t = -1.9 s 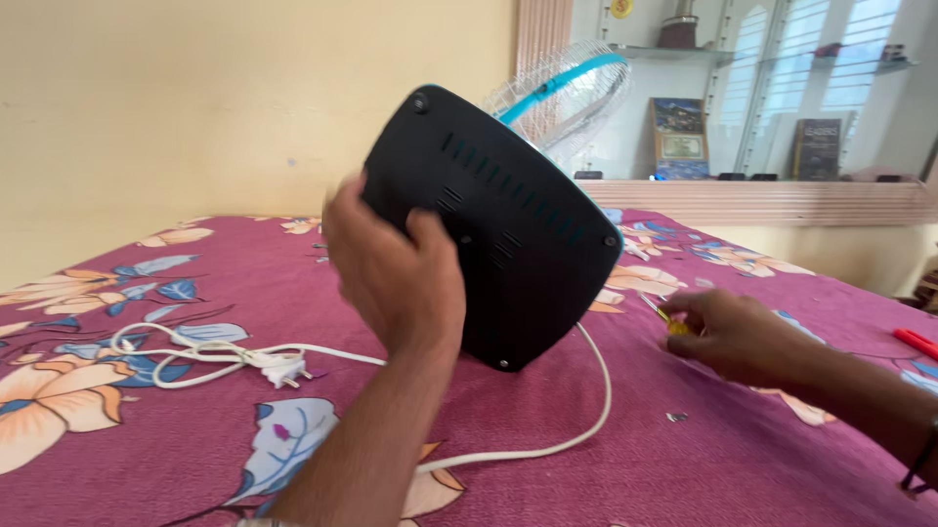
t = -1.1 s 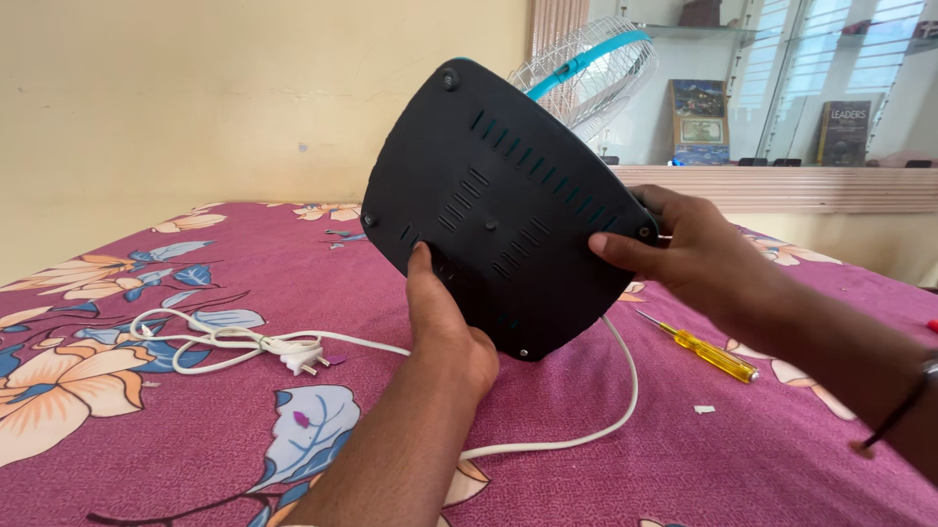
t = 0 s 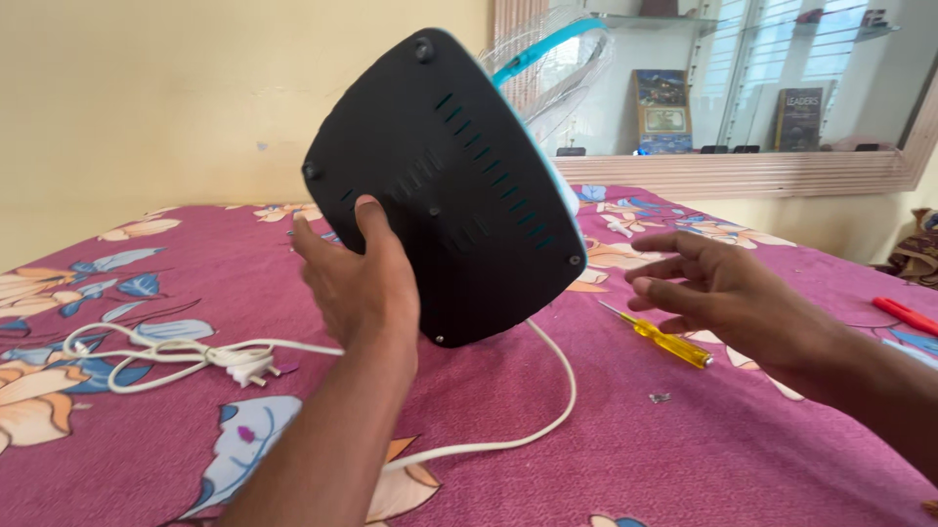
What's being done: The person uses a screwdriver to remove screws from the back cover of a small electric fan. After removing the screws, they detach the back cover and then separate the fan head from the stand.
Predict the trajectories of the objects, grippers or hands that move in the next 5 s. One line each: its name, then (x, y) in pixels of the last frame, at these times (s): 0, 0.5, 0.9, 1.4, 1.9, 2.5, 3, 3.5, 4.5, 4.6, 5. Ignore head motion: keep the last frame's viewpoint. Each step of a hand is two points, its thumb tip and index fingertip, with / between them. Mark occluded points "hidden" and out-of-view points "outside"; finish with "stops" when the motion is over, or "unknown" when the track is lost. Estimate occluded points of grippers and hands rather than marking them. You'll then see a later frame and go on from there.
teal and white table fan: (457, 179) (458, 172) (447, 173) (459, 177) (457, 170) (463, 174) (457, 177) (499, 196) (521, 204) stops
left hand: (369, 201)/(302, 222) (597, 218)/(442, 166) (521, 231)/(384, 160) (445, 204)/(324, 125) (516, 197)/(496, 170) (485, 231)/(468, 189) (489, 237)/(463, 199) (497, 262)/(490, 195) (497, 271)/(508, 195) (498, 274)/(508, 198) (505, 278)/(497, 201)
right hand: (644, 287)/(636, 254) (665, 268)/(657, 267) (636, 266)/(628, 264) (617, 282)/(607, 278) (623, 277)/(613, 272) (660, 276)/(651, 270) (659, 269)/(651, 262) (649, 256)/(676, 218) (642, 280)/(699, 203) (644, 283)/(702, 206) (647, 213)/(707, 165)

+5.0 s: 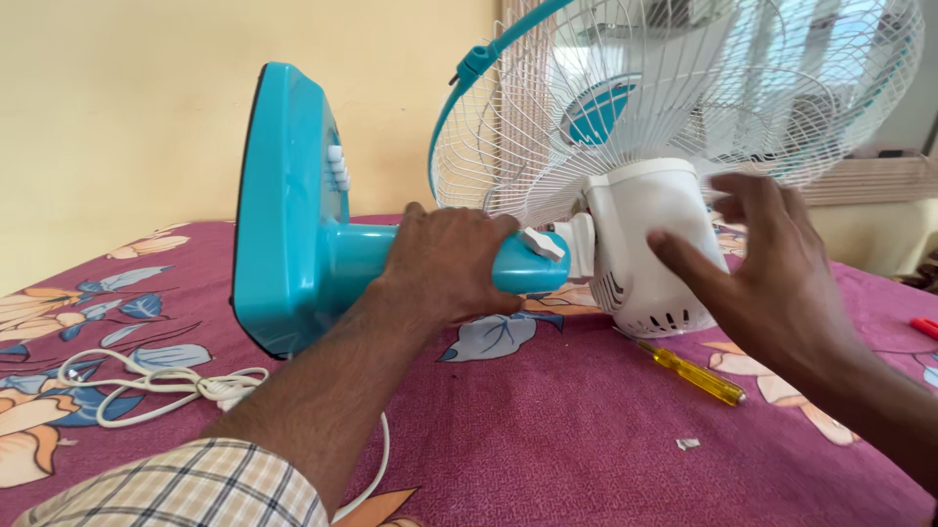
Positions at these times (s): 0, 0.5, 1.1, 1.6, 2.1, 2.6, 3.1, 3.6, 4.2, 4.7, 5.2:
teal and white table fan: (528, 242) (529, 231) (528, 233) (523, 229) (526, 242) (529, 242) (526, 241) (528, 247) (529, 223) (529, 176) (522, 169)
left hand: (510, 316)/(503, 235) (516, 322)/(479, 247) (518, 325)/(472, 255) (517, 322)/(473, 259) (519, 327)/(474, 254) (517, 326)/(487, 237) (499, 321)/(489, 241) (489, 322)/(483, 252) (509, 298)/(497, 222) (529, 240)/(508, 172) (535, 218)/(498, 162)
right hand: (658, 250)/(721, 198) (519, 239)/(571, 272) (524, 239)/(581, 277) (523, 235)/(567, 273) (621, 253)/(635, 289) (754, 297)/(782, 288) (639, 282)/(706, 239) (653, 301)/(707, 241) (682, 257)/(749, 174) (691, 159)/(770, 68) (670, 120)/(757, 13)

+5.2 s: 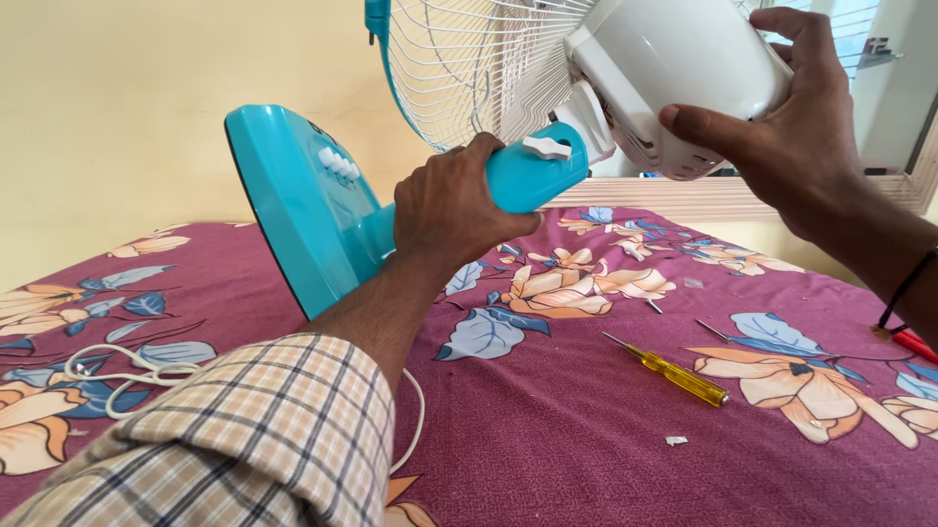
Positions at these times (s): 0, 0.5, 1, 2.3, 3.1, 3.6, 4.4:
teal and white table fan: (520, 168) (552, 195) (595, 227) (595, 238) stops
yellow-handled screwdriver: (676, 373) (676, 373) (676, 373) (676, 373) (594, 354) (543, 367) (638, 339)
white power cord with plug: (139, 376) (139, 376) (139, 376) (139, 376) (92, 390) (178, 395) (538, 320)
left hand: (533, 217)/(497, 162) (549, 259)/(515, 196) (572, 294)/(543, 236) (550, 322)/(533, 234) (240, 371)/(226, 328) (214, 401)/(206, 380) (548, 333)/(551, 318)
right hand: (667, 124)/(751, 23) (696, 200)/(785, 126) (721, 267)/(804, 216) (699, 297)/(791, 221) (608, 354)/(596, 332) (545, 358)/(530, 340) (646, 345)/(636, 326)

